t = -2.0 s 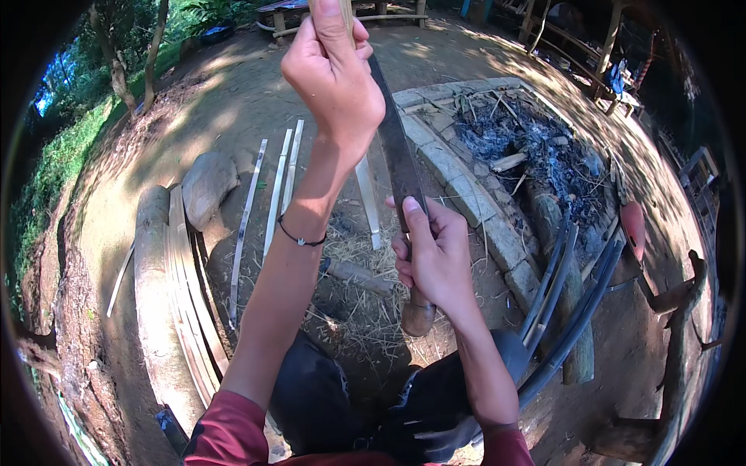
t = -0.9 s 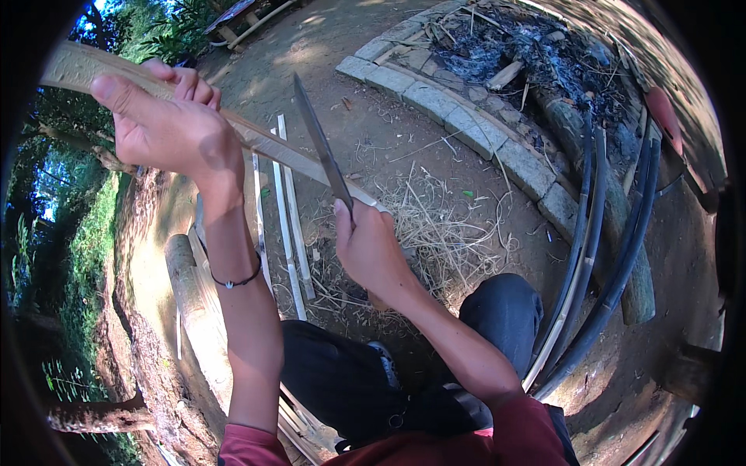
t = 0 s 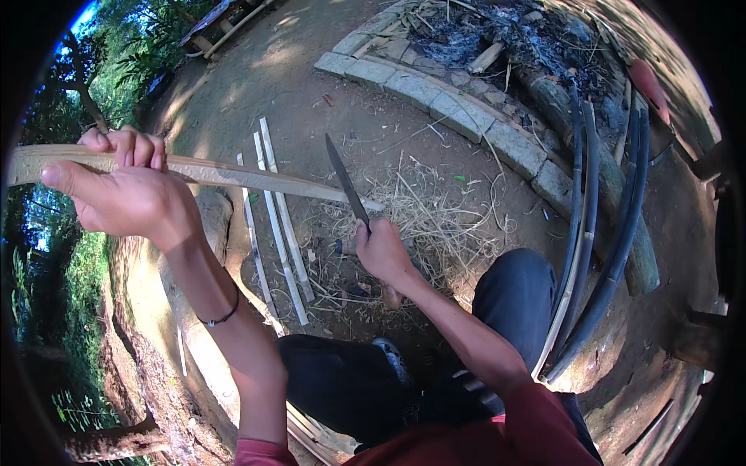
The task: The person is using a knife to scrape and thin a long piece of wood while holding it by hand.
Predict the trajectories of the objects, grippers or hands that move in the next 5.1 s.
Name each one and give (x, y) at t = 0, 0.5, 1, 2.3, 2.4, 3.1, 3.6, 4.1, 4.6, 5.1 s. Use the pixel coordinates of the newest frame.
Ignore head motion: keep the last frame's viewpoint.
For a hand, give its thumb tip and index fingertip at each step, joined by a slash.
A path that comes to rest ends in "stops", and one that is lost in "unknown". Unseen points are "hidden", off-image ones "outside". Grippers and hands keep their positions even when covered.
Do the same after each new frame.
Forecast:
large knife with wooden handle: (352, 196) (355, 203) (340, 208) (322, 212) (319, 214) (294, 225) (294, 212) (308, 203) (343, 206) (352, 216)
long bamboo strip: (216, 172) (212, 192) (201, 204) (193, 194) (199, 195) (191, 208) (169, 203) (150, 168) (175, 164) (189, 163)
left hand: (44, 176)/(101, 135) (52, 187)/(87, 175) (50, 203)/(81, 196) (49, 198)/(100, 174) (46, 183)/(99, 172) (41, 208)/(91, 201) (61, 182)/(115, 189) (82, 124)/(132, 137) (81, 90)/(134, 109) (91, 97)/(112, 110)
right hand: (359, 220)/(362, 232) (358, 227)/(361, 243) (354, 231)/(358, 246) (342, 247)/(343, 261) (334, 253)/(335, 265) (317, 270)/(324, 265) (312, 255)/(323, 264) (320, 243)/(330, 253) (347, 234)/(354, 247) (354, 240)/(360, 247)

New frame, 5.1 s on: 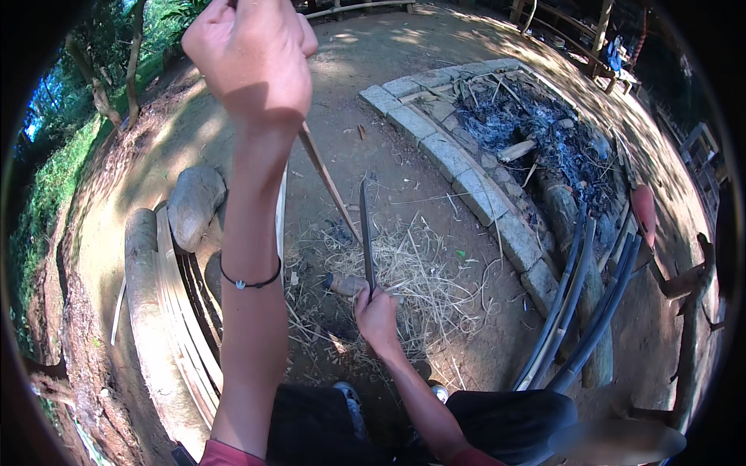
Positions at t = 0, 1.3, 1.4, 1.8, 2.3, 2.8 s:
large knife with wooden handle: (368, 261) (372, 252) (371, 254) (390, 232) (387, 240) (402, 265)
long bamboo strip: (308, 140) (344, 153) (346, 153) (377, 142) (388, 133) (417, 162)
left hand: outside/(259, 2) outside outside outside outside outside
right hand: (364, 285)/(365, 293) (372, 282)/(368, 292) (371, 283)/(367, 294) (384, 259)/(378, 276) (397, 261)/(391, 278) (393, 276)/(391, 287)

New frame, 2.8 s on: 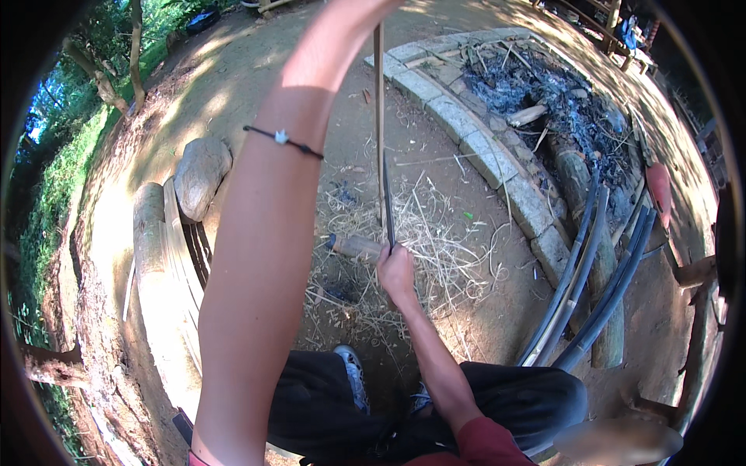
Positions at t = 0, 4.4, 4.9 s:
large knife with wooden handle: (389, 221) (374, 222) (388, 205)
long bamboo strip: (379, 93) hidden (272, 118)
right hand: (380, 233)/(379, 246) (373, 241)/(368, 256) (383, 221)/(375, 240)

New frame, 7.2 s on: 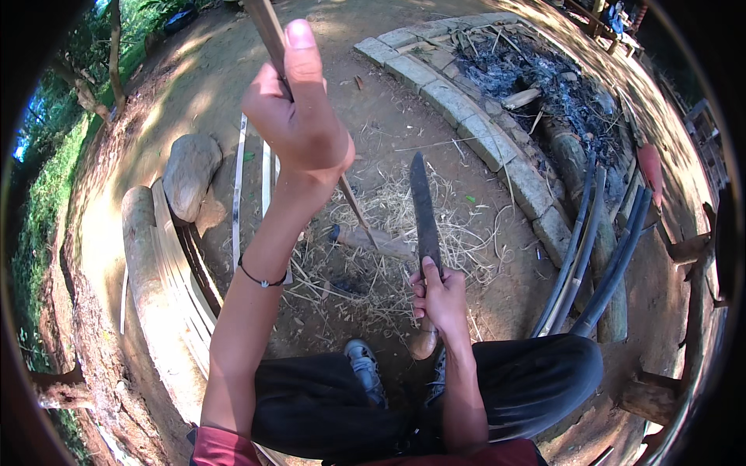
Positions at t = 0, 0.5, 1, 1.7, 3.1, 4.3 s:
large knife with wooden handle: (428, 238) (409, 240) (375, 240) (352, 228) (346, 223) (361, 236)
long bamboo strip: (340, 175) (349, 165) (333, 160) (327, 171) (328, 161) (324, 163)
left hand: (297, 31)/(306, 96) (288, 20)/(298, 88) (238, 39)/(261, 97) (220, 54)/(247, 115) (245, 34)/(259, 98) (232, 33)/(247, 86)
right hand: (425, 257)/(414, 281) (408, 262)/(395, 286) (373, 266)/(372, 281) (353, 261)/(351, 279) (355, 259)/(352, 277) (362, 266)/(359, 284)

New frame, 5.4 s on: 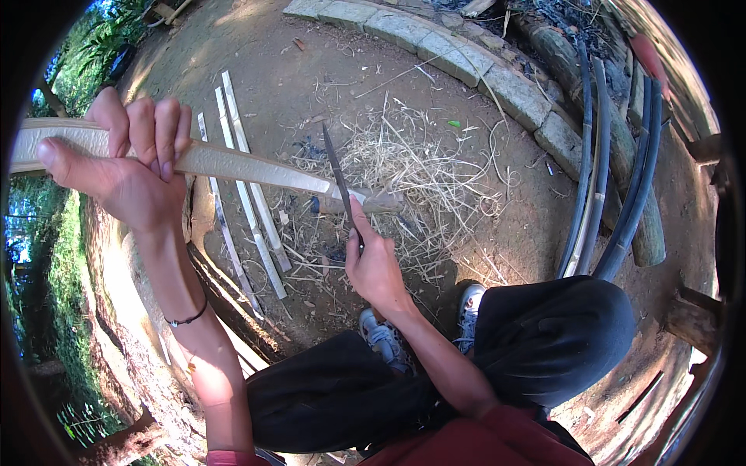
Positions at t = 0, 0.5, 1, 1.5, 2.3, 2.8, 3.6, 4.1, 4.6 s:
large knife with wooden handle: (344, 192) (338, 190) (347, 193) (346, 193) (365, 202) (366, 201) (338, 195) (361, 205) (353, 197)
long bamboo strip: (216, 161) (199, 164) (207, 165) (193, 166) (189, 169) (189, 176) (202, 168) (205, 162) hidden
left hand: (38, 156)/(123, 144) (36, 167)/(115, 156) (33, 159)/(126, 147) (39, 168)/(124, 152) (52, 142)/(135, 133) (57, 136)/(134, 134) (57, 143)/(115, 153) (60, 133)/(119, 137) unknown
right hand: (352, 240)/(357, 197) (351, 232)/(354, 191) (359, 232)/(359, 199) (359, 237)/(358, 201) (377, 230)/(374, 204) (377, 230)/(376, 207) (360, 238)/(360, 205) (366, 235)/(368, 205) (354, 233)/(358, 200)

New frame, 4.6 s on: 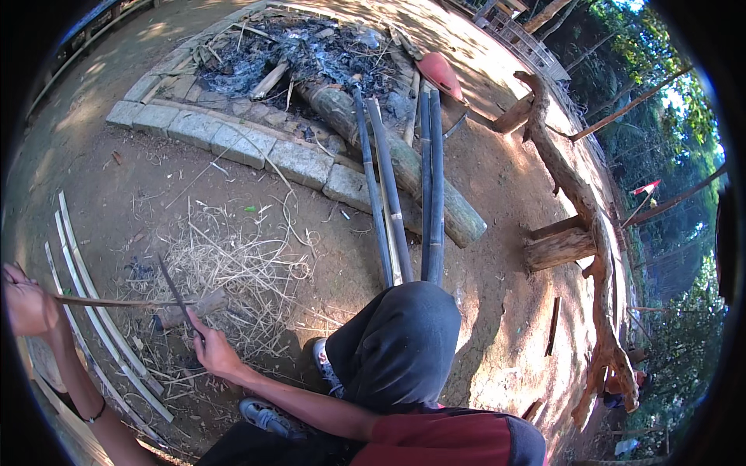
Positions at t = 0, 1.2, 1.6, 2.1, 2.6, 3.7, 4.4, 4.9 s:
large knife with wooden handle: (183, 305) (165, 293) (140, 303) (153, 310) (165, 308) (164, 309) (160, 311) (170, 307)
long bamboo strip: hidden (94, 287) (71, 308) (74, 301) (74, 294) (65, 311) (74, 305) (74, 300)
right hand: (195, 337)/(188, 306) (187, 348)/(177, 305) (175, 351)/(161, 309) (181, 349)/(168, 311) (186, 343)/(176, 306) (187, 344)/(176, 308) (184, 345)/(173, 308) (189, 339)/(181, 311)

